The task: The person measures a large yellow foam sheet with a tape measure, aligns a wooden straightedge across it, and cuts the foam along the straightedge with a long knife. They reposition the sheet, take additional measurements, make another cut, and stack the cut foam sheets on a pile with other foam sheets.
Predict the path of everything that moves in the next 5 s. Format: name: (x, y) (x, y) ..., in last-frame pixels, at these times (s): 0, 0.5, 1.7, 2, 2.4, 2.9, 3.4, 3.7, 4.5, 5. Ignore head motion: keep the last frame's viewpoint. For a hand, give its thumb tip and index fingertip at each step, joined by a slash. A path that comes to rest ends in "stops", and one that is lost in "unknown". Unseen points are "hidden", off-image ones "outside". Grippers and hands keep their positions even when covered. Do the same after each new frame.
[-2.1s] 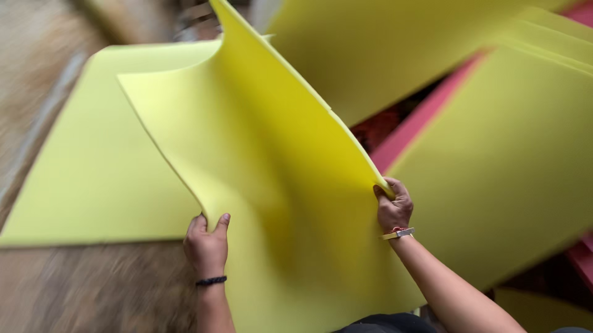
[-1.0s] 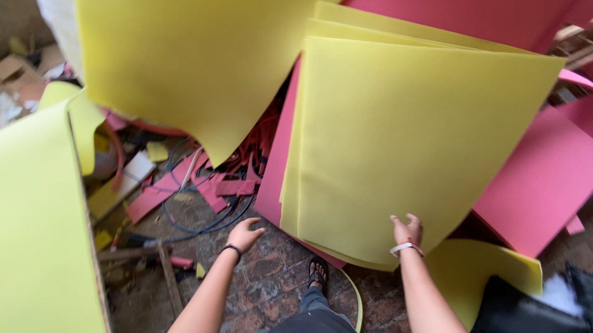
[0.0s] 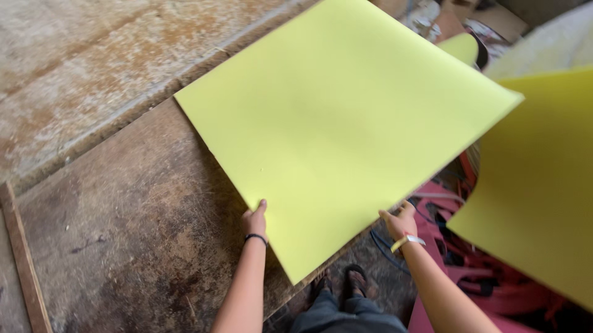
large yellow foam sheet: (338, 130) (307, 130) (255, 165) stops
blue tape measure: hidden outside hidden hidden hidden outside (175, 294) (148, 288) (87, 312) (95, 302)
long flat steel knife: hidden outside outside outside outside (194, 262) (199, 267) (234, 223) (303, 165) (300, 169)
left hand: (265, 196)/(262, 202) (175, 249)/(172, 257) outside outside outside (171, 301)/(172, 288) (225, 287)/(210, 261) (200, 286)/(187, 288) (131, 306)/(134, 304) (141, 296)/(143, 297)
right hand: (380, 210)/(403, 201) (360, 195)/(361, 189) (192, 310)/(198, 296) (164, 331)/(170, 320) (159, 326)/(168, 316) (207, 263)/(207, 263) (209, 282)/(218, 279) (239, 238)/(248, 233) (297, 169)/(305, 165) (298, 166)/(309, 163)

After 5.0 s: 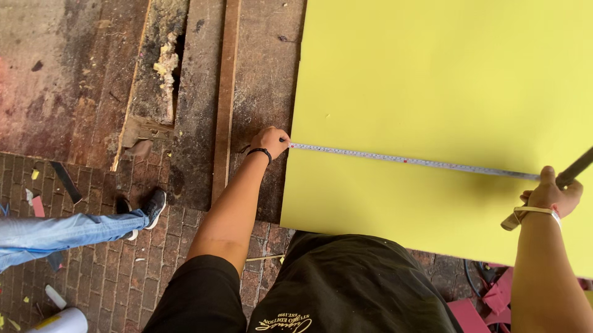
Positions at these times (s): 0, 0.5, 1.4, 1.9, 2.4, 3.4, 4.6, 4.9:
blue tape measure: (282, 141) (281, 143) (279, 150) (278, 149) (276, 143) (298, 36) (290, 49) (322, 111)
long flat steel knife: (559, 183) (535, 227) (541, 229) (536, 246) (549, 235) (534, 137) (558, 148) (478, 163)
left hand: (287, 143)/(287, 145) (287, 145)/(289, 145) (285, 153)/(285, 149) (285, 152)/(284, 148) (286, 148)/(286, 146) (304, 45)/(304, 45) (296, 57)/(296, 57) (328, 113)/(327, 109)
right hand: (548, 170)/(560, 177) (526, 233)/(530, 229) (540, 233)/(543, 227) (533, 242)/(539, 237) (542, 242)/(547, 235) (525, 142)/(528, 139) (555, 149)/(560, 144) (465, 157)/(474, 153)

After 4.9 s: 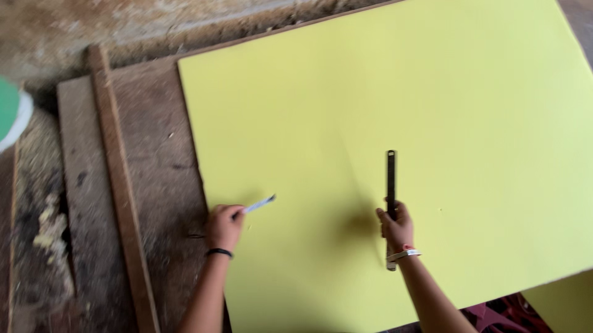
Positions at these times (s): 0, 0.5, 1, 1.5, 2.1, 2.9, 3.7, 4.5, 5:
blue tape measure: (234, 216) (245, 249) stops
long flat steel knife: (391, 209) (327, 216) (341, 253) (416, 271) (421, 271) (415, 266) (420, 283) (466, 204) (381, 94)
long wooden straightedge: (123, 194) (137, 206) (186, 212) (353, 188) (401, 197) (413, 219) (402, 186) (397, 192) (401, 137)
left hand: (243, 211)/(241, 207) (170, 284)/(135, 282) (213, 291)/(181, 276) (374, 226)/(352, 209) (418, 212)/(385, 191) (409, 208)/(401, 185) (405, 183)/(388, 154) (396, 178)/(386, 121) (406, 181)/(388, 121)
right hand: (378, 209)/(384, 201) (309, 229)/(310, 224) (331, 275)/(331, 260) (419, 294)/(419, 282) (436, 297)/(444, 276) (436, 301)/(448, 276) (423, 304)/(435, 275) (487, 245)/(482, 227) (409, 103)/(412, 92)

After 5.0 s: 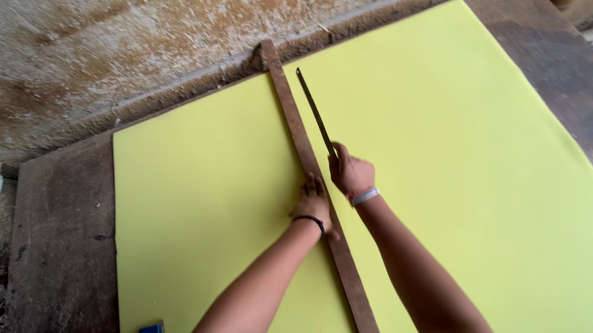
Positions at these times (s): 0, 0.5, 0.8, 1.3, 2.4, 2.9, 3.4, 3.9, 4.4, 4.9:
long flat steel knife: (327, 142) (303, 113) (303, 111) (378, 326) (237, 292) stops
long wooden straightedge: (320, 194) (300, 153) (300, 155) (343, 265) (326, 299) stops
left hand: (337, 242)/(316, 175) (339, 245)/(316, 178) (338, 241)/(316, 176) (332, 231)/(314, 169) outside outside outside outside outside outside
right hand: (331, 155)/(335, 143) (301, 116)/(299, 102) (301, 116)/(298, 102) outside/(381, 328) outside outside outside outside outside outside

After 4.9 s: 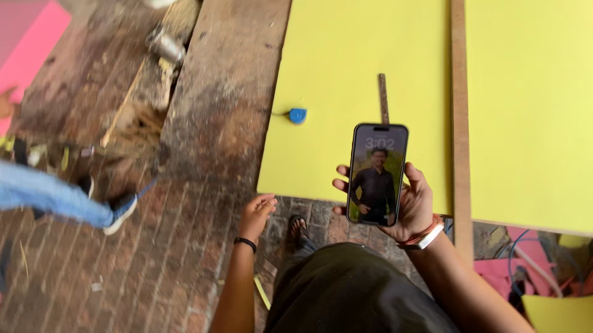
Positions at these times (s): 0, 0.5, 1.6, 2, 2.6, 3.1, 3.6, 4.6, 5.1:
blue tape measure: (296, 116) (296, 116) (304, 163) (275, 188) (219, 177) (187, 184) (216, 138) (244, 130) (454, 171)
long wooden straightedge: (461, 125) (461, 125) (464, 148) (454, 136) (276, 114) (277, 81) stops
black smartphone: (376, 174) (394, 265) hidden hidden hidden hidden hidden hidden hidden
left hand: (272, 200)/(274, 195) (295, 161)/(295, 150) (310, 174)/(304, 157) (283, 190)/(279, 186) (231, 172)/(234, 177) (197, 181)/(193, 180) (252, 148)/(241, 129) (254, 132)/(248, 126) (456, 178)/(444, 166)
right hand: (409, 163)/(358, 155) (381, 249)/(384, 254) (435, 226)/(482, 218) (435, 214)/(455, 213) (304, 187)/(314, 182) (214, 192)/(221, 184) (333, 224)/(342, 222) (368, 183)/(368, 181) (457, 183)/(456, 184)

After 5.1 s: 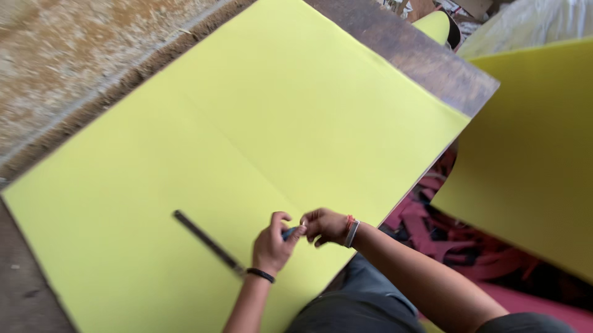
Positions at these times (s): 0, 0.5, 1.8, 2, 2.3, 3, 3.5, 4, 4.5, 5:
blue tape measure: (289, 233) (272, 221) (268, 217) (267, 217) (266, 217) (266, 216) (233, 179) (186, 116) (190, 123) (190, 123)
left hand: (299, 228)/(285, 222) (270, 233)/(267, 234) (270, 218)/(268, 217) (269, 217)/(268, 216) (269, 217)/(267, 216) (268, 215)/(267, 214) (242, 182)/(241, 183) (194, 124)/(195, 125) stops
right hand: (305, 227)/(306, 225) (407, 93)/(413, 90) (390, 87)/(395, 82) (391, 87)/(395, 82) (391, 89)/(396, 83) (390, 88)/(396, 84) (361, 100)/(366, 91) (302, 112)/(304, 112) stops

